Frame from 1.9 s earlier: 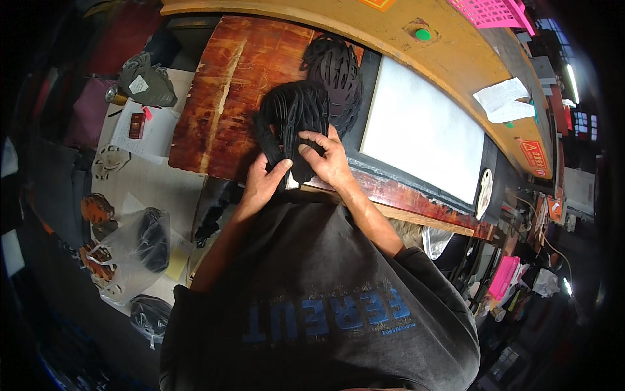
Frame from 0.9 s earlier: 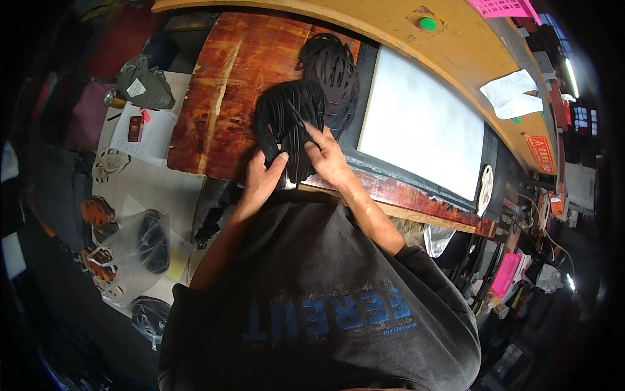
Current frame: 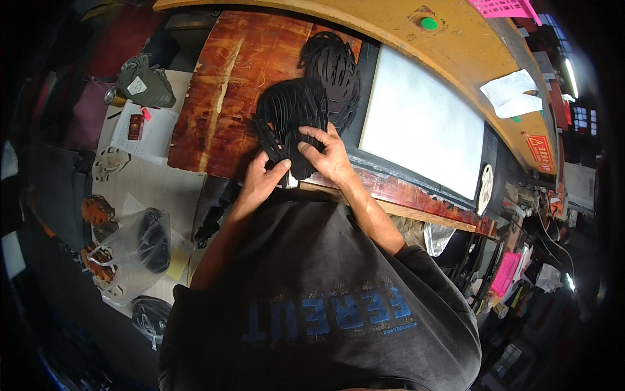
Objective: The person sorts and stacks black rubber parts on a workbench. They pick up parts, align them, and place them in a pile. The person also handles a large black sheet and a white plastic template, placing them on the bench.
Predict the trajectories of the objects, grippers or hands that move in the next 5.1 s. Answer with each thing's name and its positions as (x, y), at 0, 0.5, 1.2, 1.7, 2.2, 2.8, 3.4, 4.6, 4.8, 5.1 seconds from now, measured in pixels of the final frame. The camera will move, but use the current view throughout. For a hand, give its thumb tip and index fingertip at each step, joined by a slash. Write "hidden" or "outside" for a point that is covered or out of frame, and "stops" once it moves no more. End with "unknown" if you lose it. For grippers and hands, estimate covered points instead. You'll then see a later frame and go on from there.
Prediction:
stack of black rubber cutouts: (292, 121) (293, 120) (292, 118) (293, 116) (295, 119) (217, 100) (221, 126) stops
stack of black rubber cutouts: (331, 77) (331, 77) (331, 77) (331, 77) (331, 77) (331, 77) (336, 76) (312, 101) (312, 102) (302, 101)
left hand: (288, 162)/(285, 148) (290, 163)/(282, 153) (294, 166)/(284, 154) (298, 166)/(290, 151) (309, 167)/(289, 140) (201, 126)/(207, 113) (338, 99)/(325, 69) (328, 156)/(291, 112) (327, 158)/(295, 114) (320, 149)/(295, 114)
right hand: (303, 146)/(303, 129) (302, 148)/(303, 129) (310, 147)/(305, 126) (302, 149)/(302, 131) (301, 143)/(331, 112) (228, 125)/(254, 80) (347, 91)/(352, 94) (348, 109)/(325, 112) (332, 122)/(324, 114) (307, 119)/(311, 103)

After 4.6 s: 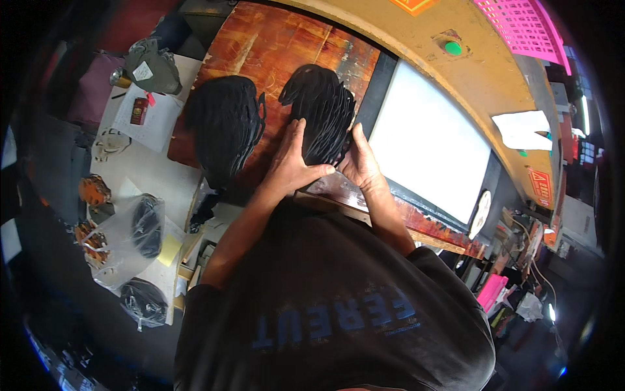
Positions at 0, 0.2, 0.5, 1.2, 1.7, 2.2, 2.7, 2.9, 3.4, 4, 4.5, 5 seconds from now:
stack of black rubber cutouts: (320, 112) (320, 114) (310, 111) (315, 124) (302, 120) (324, 119) (323, 122) (325, 122) (320, 120) (324, 120) (330, 118) (333, 116)
left hand: (328, 168)/(298, 117) (328, 169)/(301, 120) (322, 159)/(301, 120) (319, 159)/(301, 124) (307, 156)/(297, 128) (316, 150)/(306, 122) (314, 148)/(304, 125) (315, 148)/(305, 124) (314, 146)/(301, 126) (315, 148)/(303, 126) (308, 139)/(301, 127) (308, 138)/(303, 128)
right hand: (355, 123)/(332, 121) (337, 135)/(331, 124) (313, 129)/(319, 111) (339, 119)/(319, 117) (321, 142)/(326, 123) (349, 138)/(351, 120) (348, 139)/(360, 118) (329, 151)/(343, 124) (339, 157)/(341, 126) (335, 156)/(342, 124) (319, 158)/(339, 124) (321, 154)/(332, 130)

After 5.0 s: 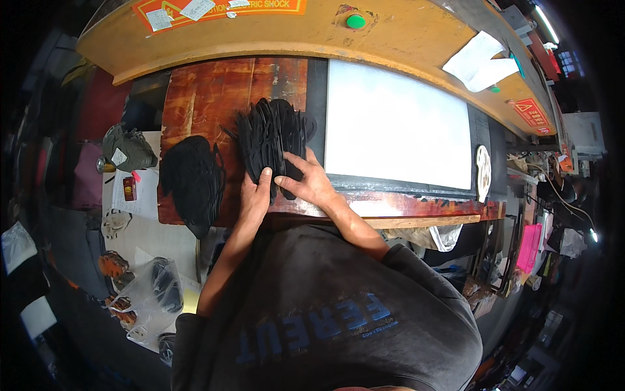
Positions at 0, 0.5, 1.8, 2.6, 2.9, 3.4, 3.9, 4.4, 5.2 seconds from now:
left hand: (267, 169)/(263, 160) (272, 168)/(264, 158) (267, 168)/(264, 159) (265, 163)/(263, 158) (266, 163)/(264, 158) (265, 165)/(265, 159) (263, 171)/(266, 161) (260, 168)/(266, 163) (254, 164)/(263, 162)
right hand: (282, 179)/(286, 153) (280, 180)/(282, 156) (288, 174)/(288, 147) (286, 178)/(286, 150) (285, 177)/(289, 142) (294, 167)/(287, 150) (278, 182)/(285, 151) (284, 172)/(289, 144) (287, 172)/(289, 136)

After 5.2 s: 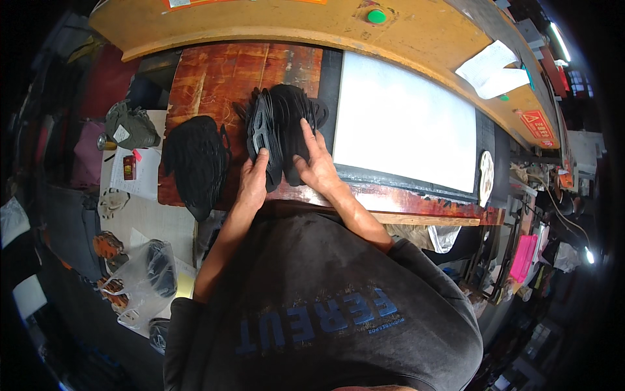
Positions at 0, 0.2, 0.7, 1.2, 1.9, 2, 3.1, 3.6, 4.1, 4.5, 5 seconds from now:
left hand: (262, 148)/(270, 147) (263, 149)/(272, 148) (258, 149)/(273, 144) (276, 156)/(278, 149) (268, 151)/(274, 151) (266, 149)/(273, 149) (271, 146)/(275, 147) (268, 151)/(273, 149) (274, 156)/(278, 155) (272, 165)/(276, 154) (273, 165)/(273, 148)
right hand: (295, 159)/(300, 122) (293, 160)/(291, 135) (283, 166)/(288, 140) (284, 164)/(287, 143) (300, 161)/(305, 120) (296, 162)/(295, 127) (287, 161)/(288, 141) (299, 156)/(295, 128) (288, 159)/(288, 143) (299, 153)/(292, 135) (289, 157)/(291, 140)

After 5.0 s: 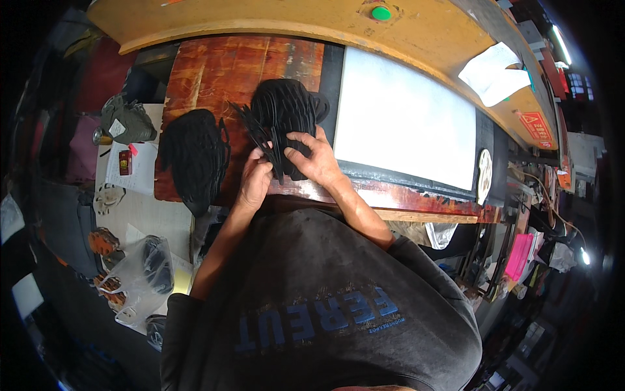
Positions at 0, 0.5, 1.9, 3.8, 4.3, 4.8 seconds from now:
stack of black rubber cutouts: (283, 122) (287, 121) (288, 124) (378, 230) hidden hidden
thin black rubber piece: hidden (251, 122) (226, 114) hidden hidden hidden
left hand: (273, 160)/(272, 142) (283, 157)/(279, 148) (243, 145)/(245, 137) unknown
right hand: (289, 152)/(292, 135) (290, 152)/(291, 137) (302, 148)/(312, 113) (404, 254)/(401, 244) (431, 269)/(428, 263) (429, 269)/(427, 265)

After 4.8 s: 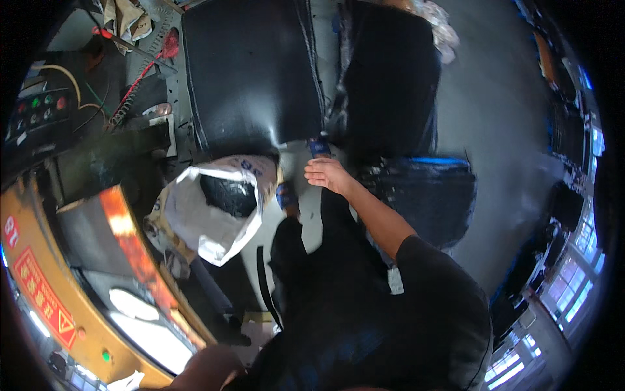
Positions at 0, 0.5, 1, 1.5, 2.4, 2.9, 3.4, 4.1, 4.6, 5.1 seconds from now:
large black rubber sheet: (254, 73) (250, 73) (235, 31) (228, 26) hidden (246, 93) (290, 131) (321, 140) (369, 130) (217, 247)
left hand: outside/(90, 372) (240, 202)/(257, 201) (262, 196)/(278, 194) (127, 207)/(133, 202) (195, 207)/(211, 198) (172, 174)/(176, 176) (302, 162)/(283, 174) (293, 170)/(291, 177) (316, 142)/(316, 144) (273, 346)/(267, 333)
right hand: (312, 162)/(308, 161) (299, 121)/(294, 130) (280, 51)/(281, 60) (307, 83)/(314, 94) unknown

